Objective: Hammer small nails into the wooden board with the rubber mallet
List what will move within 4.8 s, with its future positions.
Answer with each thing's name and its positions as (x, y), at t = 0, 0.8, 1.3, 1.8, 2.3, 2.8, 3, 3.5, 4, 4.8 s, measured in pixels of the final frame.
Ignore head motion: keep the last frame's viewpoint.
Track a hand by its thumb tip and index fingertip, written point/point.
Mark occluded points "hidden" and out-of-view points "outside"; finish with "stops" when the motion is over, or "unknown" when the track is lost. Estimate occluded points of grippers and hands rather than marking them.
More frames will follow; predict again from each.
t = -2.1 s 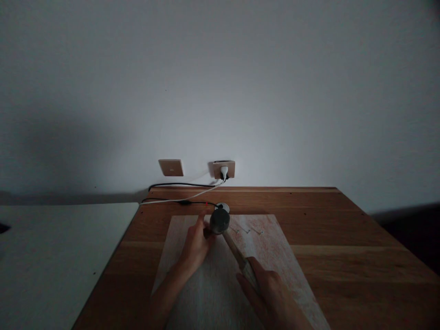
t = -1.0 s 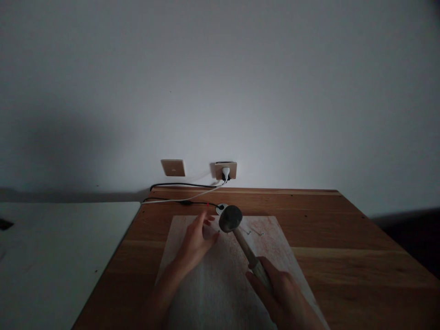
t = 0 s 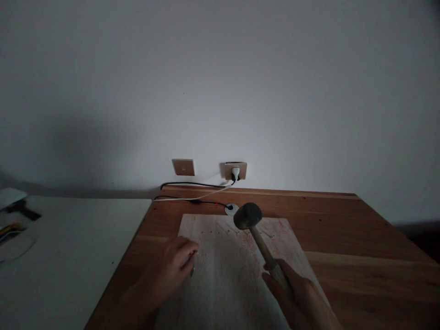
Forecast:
rubber mallet with wooden handle: (261, 242) (260, 244) (259, 245) (239, 245) (234, 248) (234, 248) (239, 246) (247, 245) (235, 247) (235, 248)
small metal nail: (195, 258) (217, 230) (218, 230) hidden hidden hidden hidden (220, 233) hidden hidden
left hand: (190, 254)/(199, 254) (215, 229)/(220, 226) (216, 231)/(222, 230) (217, 234)/(217, 219) (215, 237)/(213, 213) (215, 237)/(215, 215) (217, 235)/(216, 217) (217, 235)/(218, 219) (216, 236)/(217, 219) (214, 236)/(214, 214)
right hand: (262, 269)/(262, 274) (263, 270)/(261, 276) (262, 273)/(261, 277) (246, 270)/(244, 272) (242, 273)/(240, 266) (244, 274)/(240, 268) (245, 272)/(243, 270) (253, 271)/(250, 274) (243, 269)/(241, 266) (241, 272)/(239, 268)

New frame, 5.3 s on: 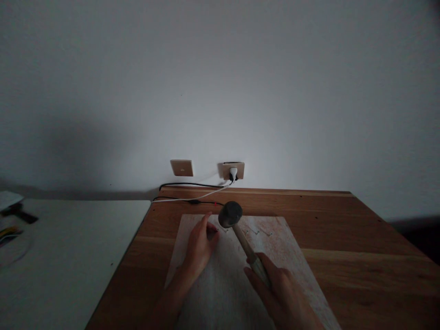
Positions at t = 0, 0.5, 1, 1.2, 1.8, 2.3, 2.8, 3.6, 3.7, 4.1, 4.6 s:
rubber mallet with wooden handle: (243, 241) (247, 242) (244, 245) (245, 242) (242, 241) (242, 242) (233, 241) (224, 245) (225, 245) (238, 240) (239, 243)
left hand: (217, 233)/(215, 215) (212, 233)/(209, 214) (188, 279)/(197, 276) (191, 274)/(203, 274) (207, 231)/(212, 229) (207, 231)/(212, 230) (208, 232)/(210, 222) (207, 234)/(199, 210) (208, 233)/(199, 210) (208, 233)/(201, 210) (173, 260)/(183, 247)
right hand: (247, 266)/(245, 266) (251, 268)/(250, 270) (249, 272)/(247, 271) (249, 269)/(248, 269) (247, 266)/(245, 267) (246, 267)/(245, 270) (238, 263)/(237, 264) (230, 266)/(229, 261) (231, 266)/(229, 263) (241, 262)/(240, 265) (242, 268)/(241, 269)

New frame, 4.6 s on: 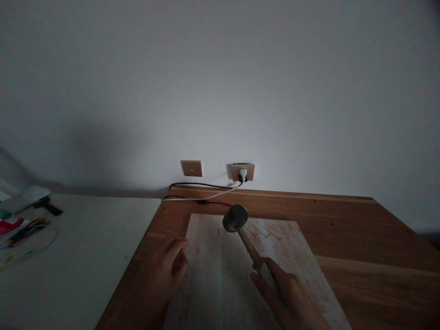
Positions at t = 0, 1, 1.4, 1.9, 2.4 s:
rubber mallet with wooden handle: (248, 245) (245, 241) (243, 240) (242, 240) (233, 241)
small metal nail: hidden (198, 241) (207, 229) stops
left hand: (183, 256)/(192, 245) (196, 243)/(201, 239) (206, 228)/(211, 228) (207, 232)/(212, 235) (208, 233)/(210, 227)
right hand: (252, 270)/(250, 271) (246, 265)/(246, 269) (244, 263)/(243, 269) (244, 264)/(245, 270) (235, 264)/(237, 267)

